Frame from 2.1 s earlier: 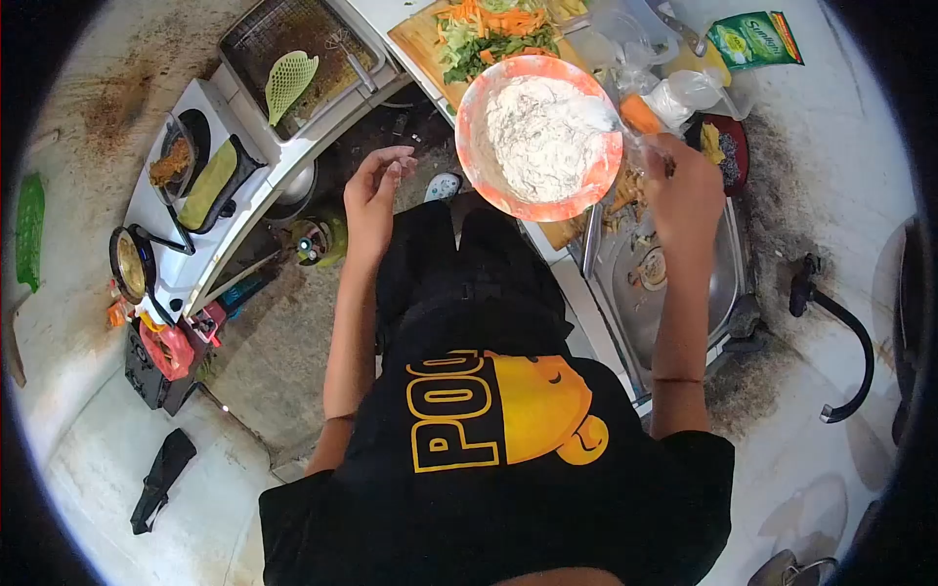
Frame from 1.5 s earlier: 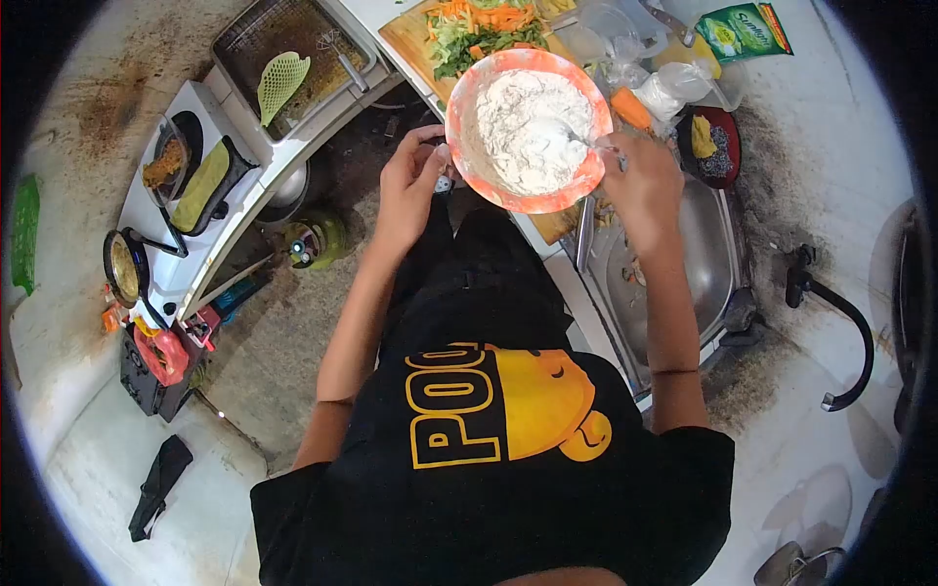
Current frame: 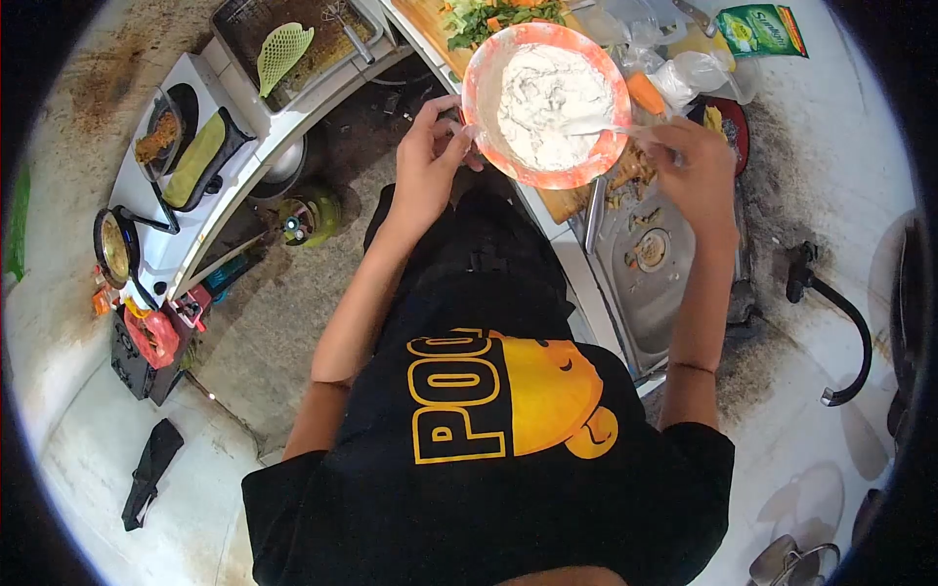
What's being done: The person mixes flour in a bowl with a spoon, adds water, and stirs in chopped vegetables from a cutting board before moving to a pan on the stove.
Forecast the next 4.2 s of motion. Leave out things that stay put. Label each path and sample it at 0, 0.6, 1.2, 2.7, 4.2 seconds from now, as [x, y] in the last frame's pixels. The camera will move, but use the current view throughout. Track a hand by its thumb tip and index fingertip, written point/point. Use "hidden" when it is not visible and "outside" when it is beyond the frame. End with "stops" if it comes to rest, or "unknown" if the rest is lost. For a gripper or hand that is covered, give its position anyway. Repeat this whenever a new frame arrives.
metal spoon: [610, 127] [636, 86] [645, 90] [756, 269] [592, 96]
left hand: [473, 130]/[468, 108] [474, 128]/[468, 107] [536, 132]/[535, 115] [693, 230]/[700, 218] [385, 101]/[399, 91]
right hand: [652, 146]/[643, 130] [686, 130]/[684, 113] [677, 133]/[680, 118] [749, 299]/[753, 292] [626, 121]/[622, 110]

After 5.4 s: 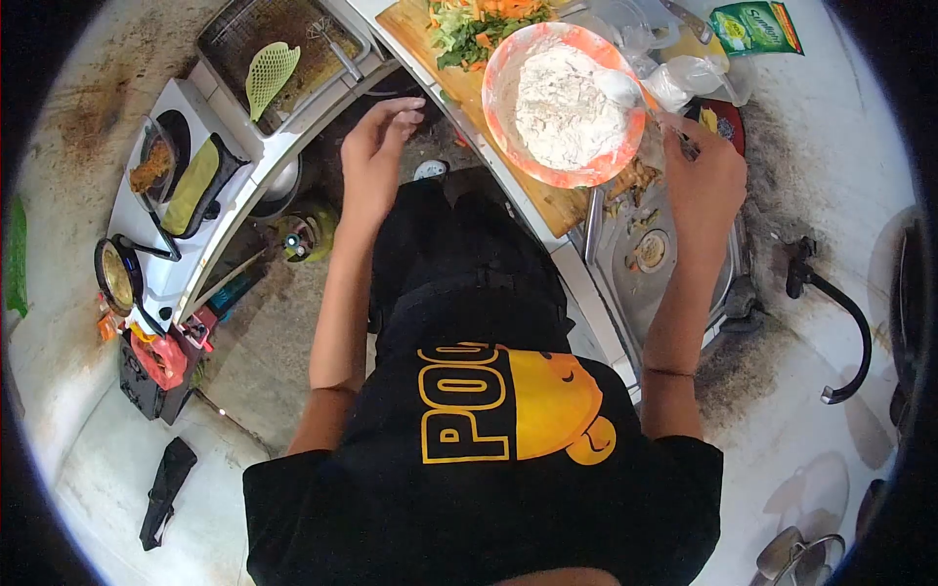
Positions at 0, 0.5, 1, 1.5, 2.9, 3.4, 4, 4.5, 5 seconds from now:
orange and white mixing bowl: [564, 104] [565, 104] [565, 120] [568, 124] [561, 120] [569, 122] stops
metal spoon: [639, 100] [629, 99] [575, 178] [553, 153] [554, 158] [554, 158] [558, 151] [579, 133] [618, 156]
left hand: [403, 117]/[418, 105] [489, 100]/[488, 97] [496, 155]/[494, 153] stops
right hand: [672, 132]/[673, 123] [647, 124]/[648, 114] [610, 226]/[605, 204] [577, 196]/[574, 174] [667, 124]/[677, 110] [694, 234]/[699, 236] [585, 179]/[587, 172] [595, 179]/[594, 169] [642, 211]/[644, 202]

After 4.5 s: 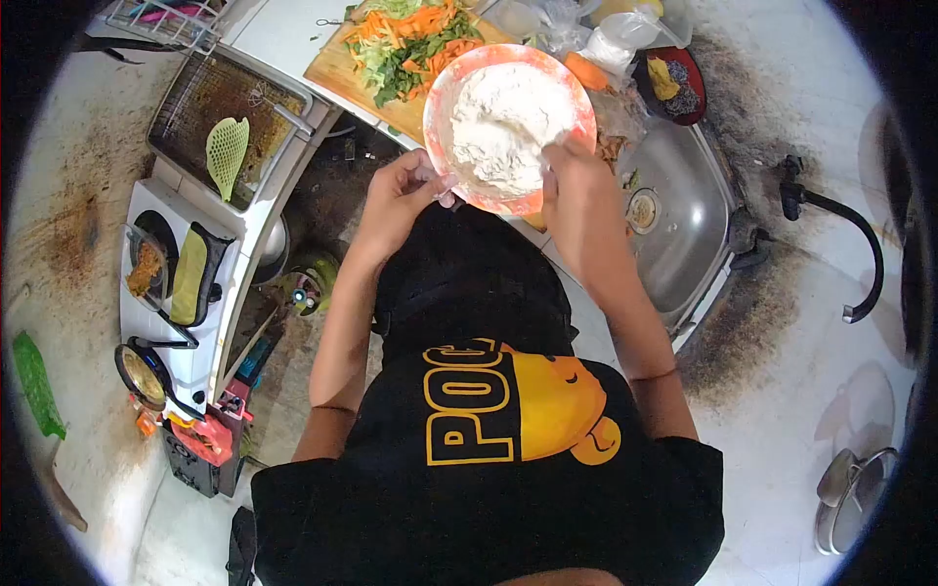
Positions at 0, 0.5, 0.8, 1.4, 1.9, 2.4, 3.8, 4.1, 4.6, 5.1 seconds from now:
metal spoon: [526, 135] [571, 146] [570, 125] [568, 111] [542, 143] [555, 120] [565, 131] [528, 181] [531, 132] [572, 102]
right hand: [555, 175]/[552, 166] [611, 193]/[610, 182] [601, 171]/[606, 156] [598, 147]/[596, 128] [583, 174]/[580, 159] [589, 148]/[585, 140] [603, 171]/[597, 159] [560, 208]/[554, 199] [557, 153]/[543, 137] [610, 132]/[601, 115]

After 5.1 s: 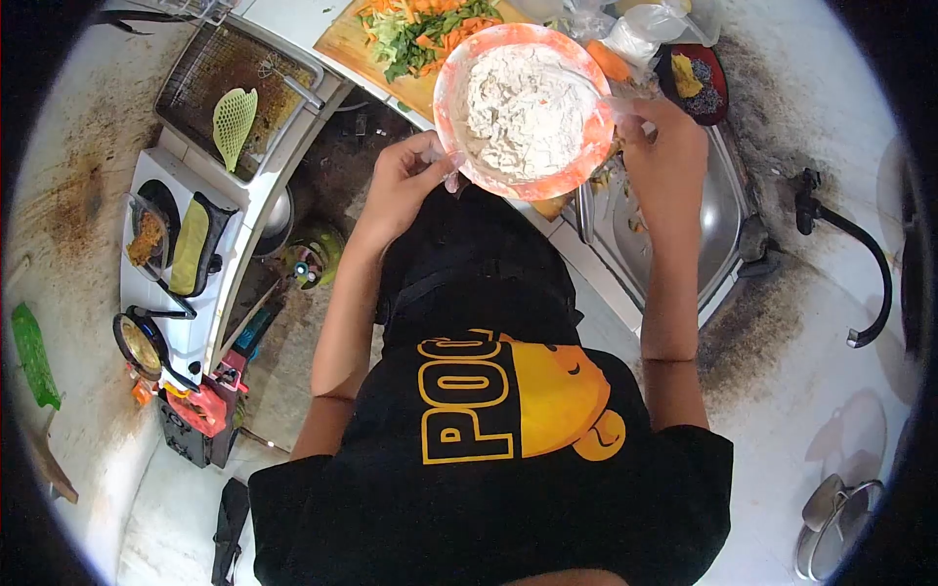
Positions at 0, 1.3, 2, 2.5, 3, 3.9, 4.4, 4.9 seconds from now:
metal spoon: [591, 88] [521, 129] [541, 89] [557, 168] [560, 172] [571, 72] [595, 63] [577, 66]
right hand: [629, 123]/[621, 105] [558, 170]/[547, 148] [579, 126]/[568, 115] [605, 213]/[588, 192] [605, 215]/[590, 195] [612, 101]/[607, 74] [642, 96]/[638, 77] [617, 103]/[608, 74]

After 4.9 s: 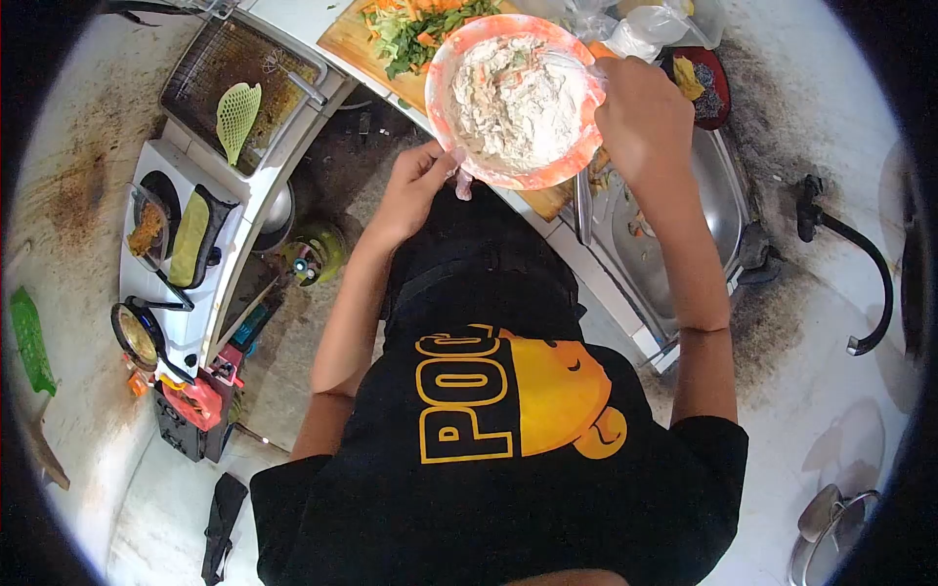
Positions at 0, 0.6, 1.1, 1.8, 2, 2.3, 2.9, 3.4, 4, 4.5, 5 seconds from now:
orange and white mixing bowl: [514, 101] [521, 108] [534, 122] [535, 121] [533, 121] [532, 122] [529, 122] [535, 120] [537, 119] [541, 113] [542, 109]
metal spoon: [576, 64] [558, 75] [561, 93] [609, 117] [599, 118] [585, 116] [577, 142] [576, 112] [604, 151] [542, 149] [618, 118]
left hand: [459, 150]/[472, 169] [461, 145]/[476, 167] [456, 126]/[474, 140] [454, 122]/[475, 137] [455, 128]/[476, 137] [452, 126]/[473, 134] [453, 119]/[480, 128] [457, 123]/[481, 133] [458, 121]/[481, 129] [463, 118]/[486, 132] [466, 118]/[487, 135]
right hand: [616, 101]/[607, 72] [586, 85]/[587, 82] [599, 73]/[597, 79] [634, 85]/[636, 77] [621, 93]/[627, 92] [598, 91]/[607, 94] [586, 138]/[595, 130] [600, 114]/[593, 114] [629, 143]/[647, 137] [557, 156]/[557, 146] [648, 139]/[639, 142]

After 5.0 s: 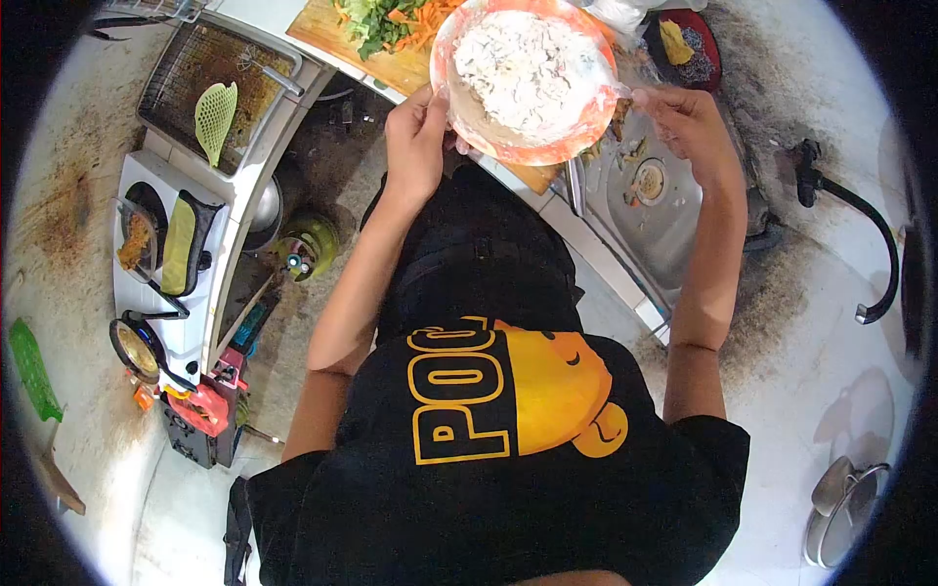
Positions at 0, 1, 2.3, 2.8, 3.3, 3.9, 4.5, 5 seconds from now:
metal spoon: [605, 82] [616, 90] [530, 99] [619, 96] [625, 100] [584, 105] [541, 71] [582, 136]
left hand: [443, 91]/[467, 107] [443, 90]/[466, 104] [449, 98]/[470, 122] [450, 99]/[467, 126] [448, 100]/[467, 125] [442, 95]/[465, 108] [451, 76]/[450, 42] [450, 82]/[446, 45]
right hand: [639, 102]/[630, 105] [652, 100]/[629, 108] [546, 104]/[538, 89] [640, 115]/[631, 107] [669, 133]/[671, 133] [630, 137]/[635, 130] [560, 77]/[559, 66] [622, 175]/[619, 159]

